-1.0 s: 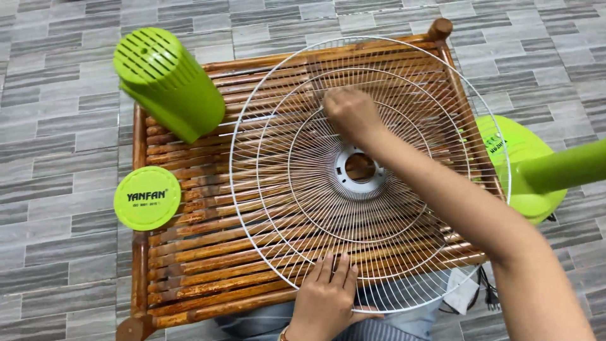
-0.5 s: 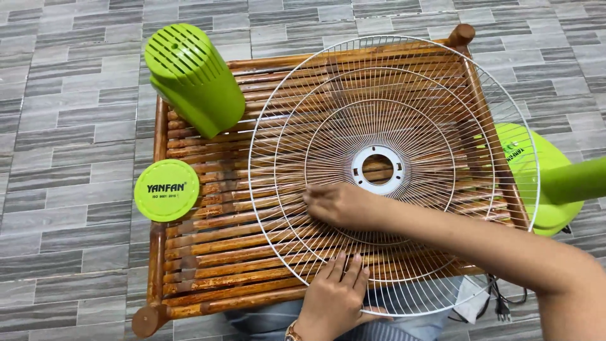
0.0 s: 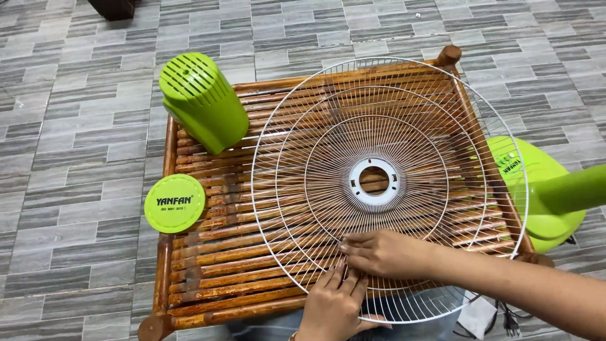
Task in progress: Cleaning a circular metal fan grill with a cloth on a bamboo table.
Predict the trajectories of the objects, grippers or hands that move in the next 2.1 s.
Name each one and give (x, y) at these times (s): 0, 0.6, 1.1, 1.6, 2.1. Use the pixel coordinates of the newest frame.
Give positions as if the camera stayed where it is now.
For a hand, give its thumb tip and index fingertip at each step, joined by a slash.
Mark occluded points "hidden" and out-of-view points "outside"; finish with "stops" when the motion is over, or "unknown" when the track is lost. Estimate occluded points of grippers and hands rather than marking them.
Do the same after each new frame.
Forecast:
small grey-white cleaning cloth: (345, 246) (384, 262) (388, 265) (395, 267) (355, 265)
left hand: (388, 318)/(362, 277) (387, 325)/(361, 284) (353, 325)/(317, 304) (328, 294)/(316, 305) (326, 283)/(318, 302)
right hand: (356, 265)/(347, 254) (388, 273)/(384, 266) (386, 259)/(389, 253) (395, 263)/(397, 259) (349, 261)/(356, 253)

